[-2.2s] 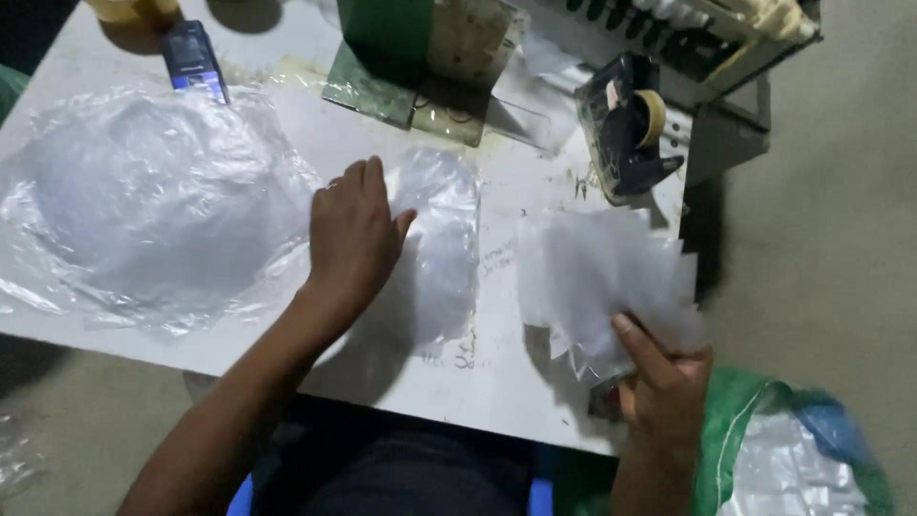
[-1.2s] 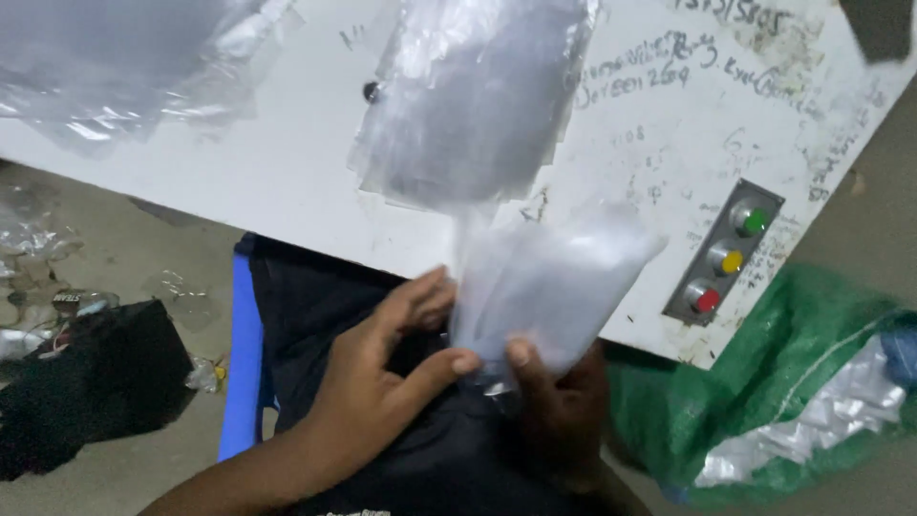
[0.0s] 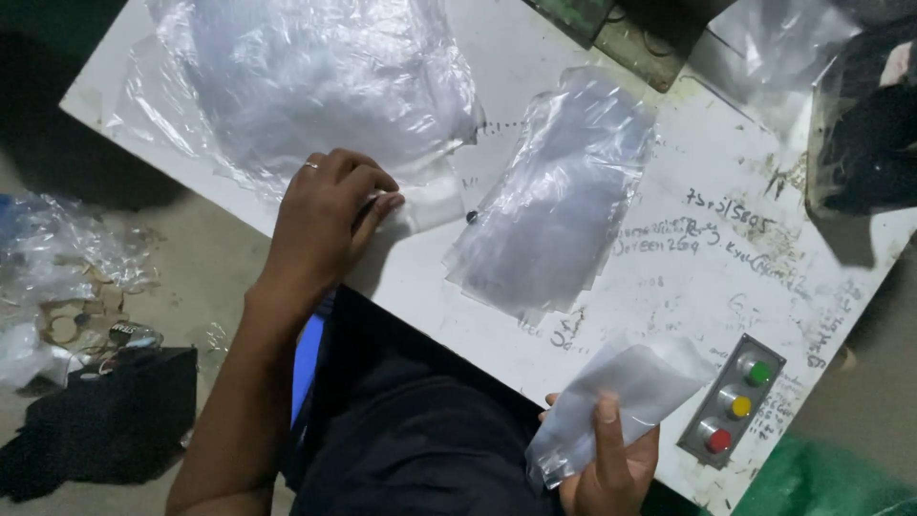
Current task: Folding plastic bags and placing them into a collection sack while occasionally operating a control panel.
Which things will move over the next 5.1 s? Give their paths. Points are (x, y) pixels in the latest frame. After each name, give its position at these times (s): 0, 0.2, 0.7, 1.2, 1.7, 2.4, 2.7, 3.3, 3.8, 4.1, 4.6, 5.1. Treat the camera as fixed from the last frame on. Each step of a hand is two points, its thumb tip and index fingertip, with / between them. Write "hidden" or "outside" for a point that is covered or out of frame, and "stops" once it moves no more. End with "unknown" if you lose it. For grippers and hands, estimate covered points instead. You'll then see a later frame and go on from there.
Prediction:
stack of small clear plastic bags: (613, 406) (605, 395) (593, 398) (509, 377) (476, 386) (553, 349) (554, 343) (566, 354) (544, 394) (544, 392) (555, 393) (655, 333)
single clear plastic wrapper bag: (423, 198) (416, 196) (431, 246) (445, 297) (441, 309) (530, 335) (554, 331) hidden hidden hidden hidden hidden
left hand: (396, 199)/(387, 192) (399, 195)/(387, 204) (440, 240)/(417, 240) (487, 367)/(478, 356) (497, 351)/(489, 361) (604, 408)/(595, 381) (565, 383)/(586, 344) (574, 324)/(589, 282) (567, 329)/(566, 335) (562, 323)/(563, 325) (553, 314)/(553, 330) (678, 344)/(675, 336)
right hand: (609, 399)/(626, 368) (592, 386)/(617, 355) (575, 390)/(603, 358) (494, 394)/(508, 370) (489, 415)/(480, 366) (616, 380)/(617, 378) (627, 375)/(644, 360) (526, 420)/(560, 374) (579, 374)/(589, 357) (564, 408)/(567, 389) (585, 349)/(593, 332) outside

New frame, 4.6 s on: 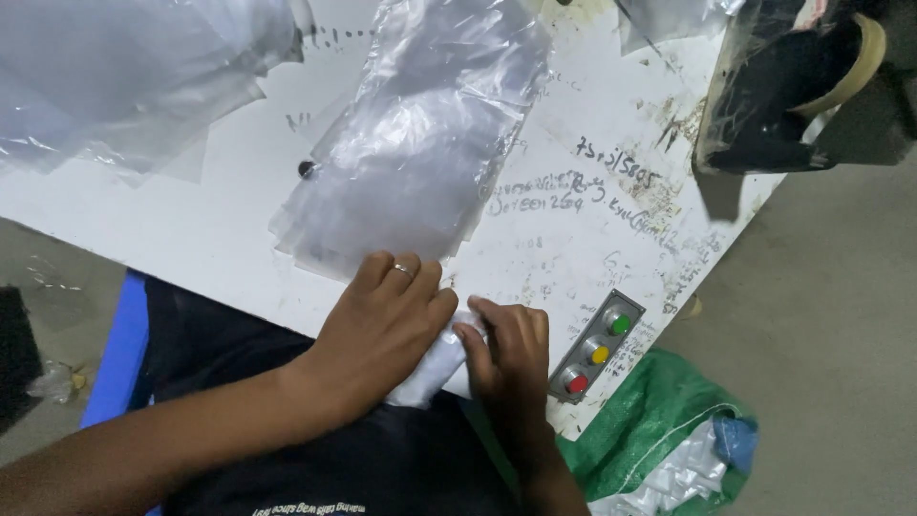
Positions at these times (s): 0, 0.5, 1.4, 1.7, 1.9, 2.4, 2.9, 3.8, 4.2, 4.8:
stack of small clear plastic bags: (437, 355) (530, 316) (509, 292) (533, 347) (516, 347) (578, 272) stops
stack of small clear plastic bags: (415, 132) (415, 132) (415, 132) (415, 132) (415, 132) (415, 132) (484, 200) (435, 325) (480, 347) (497, 333)
left hand: (426, 296)/(425, 313) (534, 371)/(529, 371) (559, 367)/(543, 366) (578, 382)/(566, 368) (562, 339)/(558, 314) (397, 112)/(380, 88) (462, 200)/(439, 171) (402, 360)/(381, 302) outside/(470, 495) (245, 149)/(189, 140)
right hand: (461, 326)/(471, 306) (818, 212)/(846, 217) (708, 372)/(668, 389) (573, 347)/(567, 364) (527, 360)/(538, 345) (474, 334)/(534, 285) (467, 304)/(582, 231) (434, 361)/(468, 318) (473, 321)/(469, 293) (473, 330)/(504, 297)

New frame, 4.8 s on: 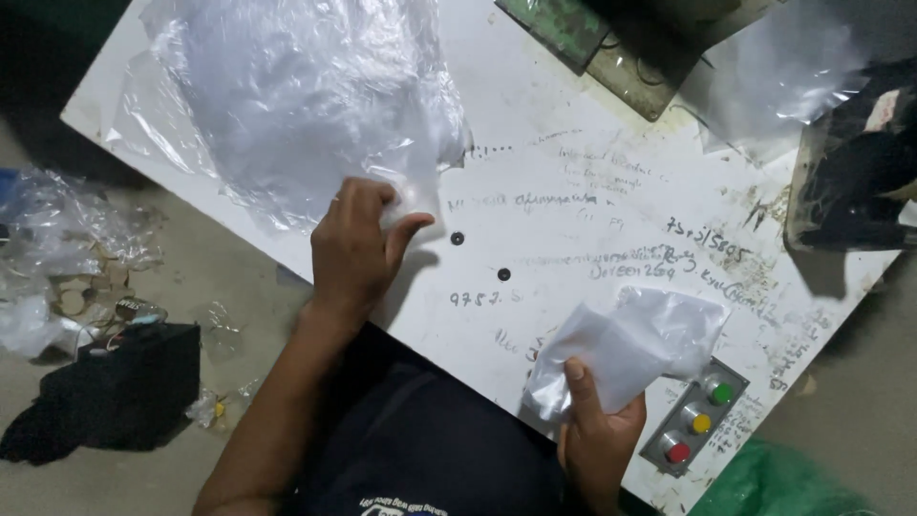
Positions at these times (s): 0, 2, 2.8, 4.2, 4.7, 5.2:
stack of small clear plastic bags: (595, 365) (559, 285) (562, 286) (582, 292) (551, 277) (567, 274)
single clear plastic wrapper bag: (405, 179) (551, 278) (563, 286) hidden hidden hidden
left hand: (420, 214)/(383, 210) (575, 367)/(565, 370) (555, 269)/(584, 238) (559, 340)/(549, 345) (556, 321)/(541, 334) (588, 322)/(577, 325)
right hand: (573, 361)/(599, 339) (554, 361)/(562, 351) (574, 290)/(607, 249) (845, 276)/(879, 277) (877, 255)/(871, 275) (600, 324)/(593, 349)

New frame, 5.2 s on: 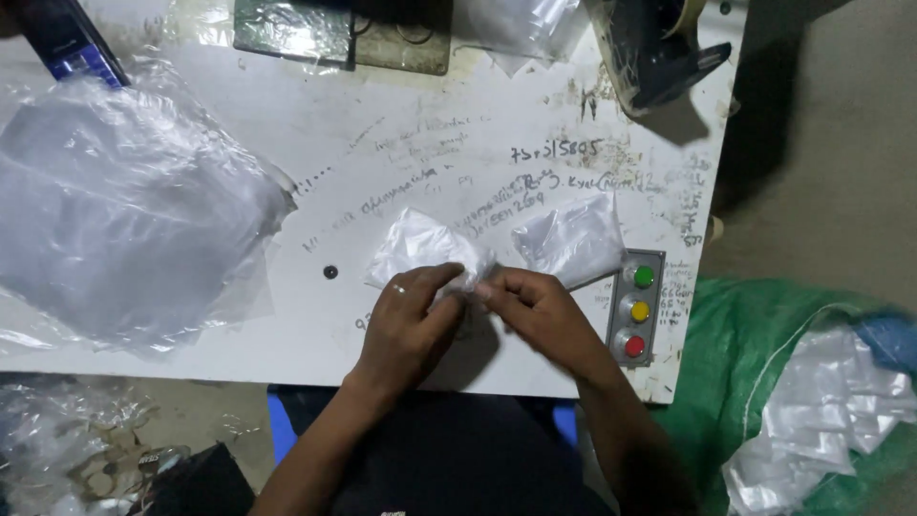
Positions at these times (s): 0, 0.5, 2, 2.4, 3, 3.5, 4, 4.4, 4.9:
stack of small clear plastic bags: (430, 258) (444, 306) hidden hidden hidden hidden hidden hidden hidden
left hand: (466, 293)/(460, 299) (438, 302)/(417, 269) (466, 303)/(462, 281) (524, 277)/(522, 253) (420, 101)/(442, 111) (425, 89)/(442, 102) (423, 94)/(439, 107) stops
right hand: (479, 289)/(487, 313) (440, 280)/(456, 238) (794, 393)/(881, 411) (760, 377)/(773, 376) (426, 158)/(414, 155) (440, 138)/(428, 144) (423, 136)/(419, 141) (424, 130)/(418, 141) (423, 126)/(412, 122)

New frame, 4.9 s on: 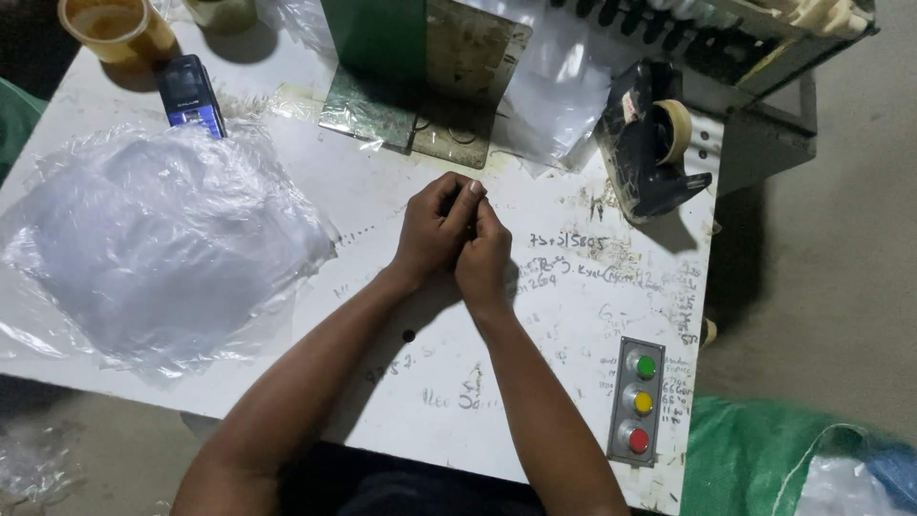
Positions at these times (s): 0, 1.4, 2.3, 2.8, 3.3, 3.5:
stack of small clear plastic bags: hidden (601, 287) outside (440, 467) (483, 458) (504, 448)
stack of small clear plastic bags: hidden (433, 224) (445, 280) stops
left hand: (475, 181)/(482, 195) (429, 219)/(423, 196) outside (414, 475)/(432, 465) (396, 407)/(402, 408) (279, 306)/(251, 311)
right hand: (464, 208)/(455, 204) (613, 293)/(653, 284) (490, 512)/(500, 450) (442, 512)/(474, 442) (459, 457)/(457, 447) (480, 441)/(502, 413)

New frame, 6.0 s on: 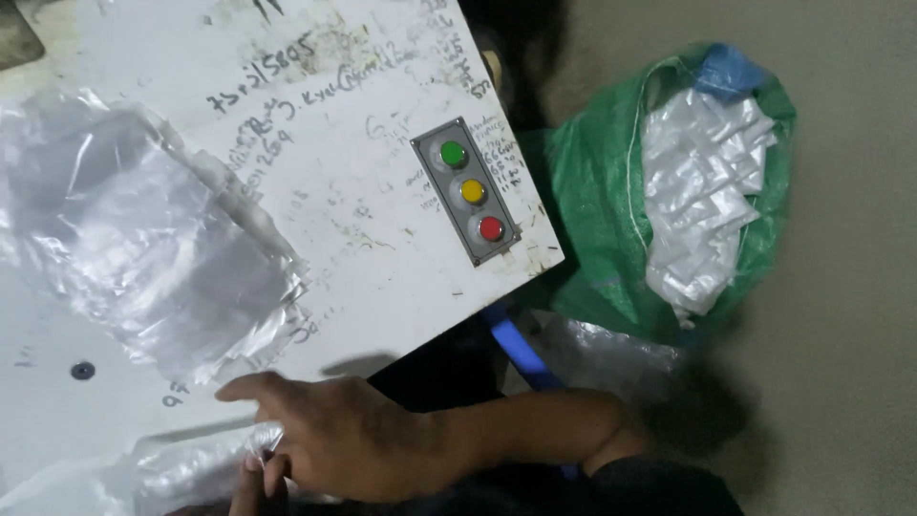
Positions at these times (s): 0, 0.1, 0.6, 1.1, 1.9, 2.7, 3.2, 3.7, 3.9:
stack of small clear plastic bags: (208, 462) (256, 449) (271, 333) (375, 223) (377, 305) (365, 298) (366, 281) (289, 172) (290, 171)
single clear plastic wrapper bag: (193, 462) (226, 440) (253, 328) (369, 228) hidden hidden hidden hidden hidden
left hand: (245, 452)/(270, 480) (204, 436)/(211, 447) (365, 378)/(349, 362) (388, 258)/(379, 220) (346, 290)/(352, 259) (343, 276)/(335, 270) (345, 290)/(341, 289) (346, 213)/(340, 211) (355, 207)/(351, 209)
right hand: (261, 449)/(233, 391) (255, 456)/(245, 382) (377, 381)/(366, 372) (422, 218)/(417, 200) (397, 288)/(388, 264) (372, 270)/(367, 256) (386, 219)/(380, 188) outside outside

